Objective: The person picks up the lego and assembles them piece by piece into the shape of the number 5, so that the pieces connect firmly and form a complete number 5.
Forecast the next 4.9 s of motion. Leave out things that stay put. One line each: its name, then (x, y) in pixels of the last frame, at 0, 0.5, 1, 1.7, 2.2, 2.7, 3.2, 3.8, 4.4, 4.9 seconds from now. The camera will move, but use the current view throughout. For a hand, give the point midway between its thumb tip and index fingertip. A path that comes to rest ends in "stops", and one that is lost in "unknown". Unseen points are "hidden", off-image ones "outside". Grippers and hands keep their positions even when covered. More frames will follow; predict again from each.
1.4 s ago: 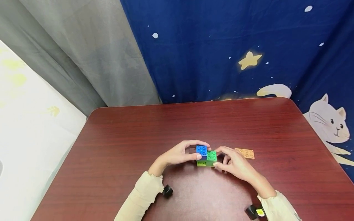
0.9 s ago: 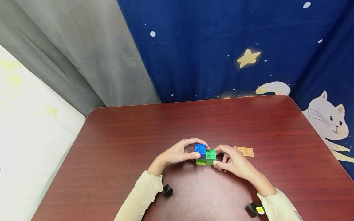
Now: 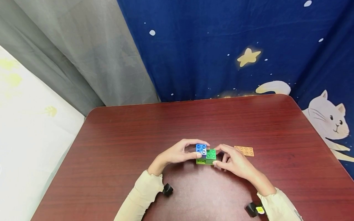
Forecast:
left hand: (202, 152) (203, 151) (203, 149) (200, 143) stops

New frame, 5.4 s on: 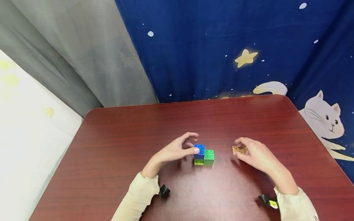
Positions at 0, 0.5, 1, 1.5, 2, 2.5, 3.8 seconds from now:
tan flat lego plate: (241, 150) (242, 150) (240, 150) (239, 147) (235, 146) (233, 145) (207, 146)
left hand: (196, 145) (193, 141) (191, 138) (191, 138) (193, 139) (194, 140) (197, 141)
right hand: (232, 149) (242, 153) (242, 153) (241, 150) (237, 149) (234, 149) (207, 149)

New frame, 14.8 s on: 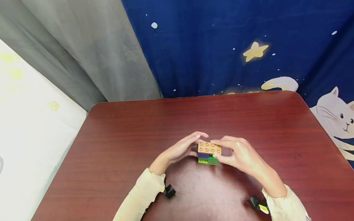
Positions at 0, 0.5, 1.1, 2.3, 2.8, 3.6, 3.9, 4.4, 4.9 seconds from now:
left hand: (202, 138) (206, 139) (205, 139) (204, 135) (196, 126) (186, 139) (190, 149) (194, 151) (194, 154)
right hand: (210, 150) (210, 150) (209, 149) (209, 149) (209, 149) (217, 157) (215, 163) (213, 160) (215, 160)

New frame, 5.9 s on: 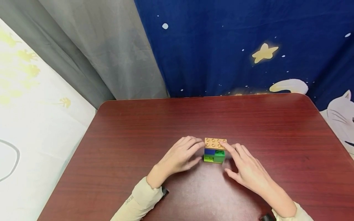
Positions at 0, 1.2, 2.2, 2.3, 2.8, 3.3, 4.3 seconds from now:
blue lego brick: (210, 152) (212, 136) (211, 140) (211, 142) (210, 144) (209, 144) (206, 138)
tan flat lego plate: (216, 144) (218, 130) (219, 135) (218, 136) (217, 140) (216, 140) (210, 132)
green lego brick assembly: (217, 157) (216, 149) (216, 156) (216, 157) (216, 160) (216, 160) (214, 152)
left hand: (200, 152) (202, 143) (206, 151) (207, 152) (207, 155) (207, 155) (204, 148)
right hand: (221, 156) (218, 146) (217, 151) stops

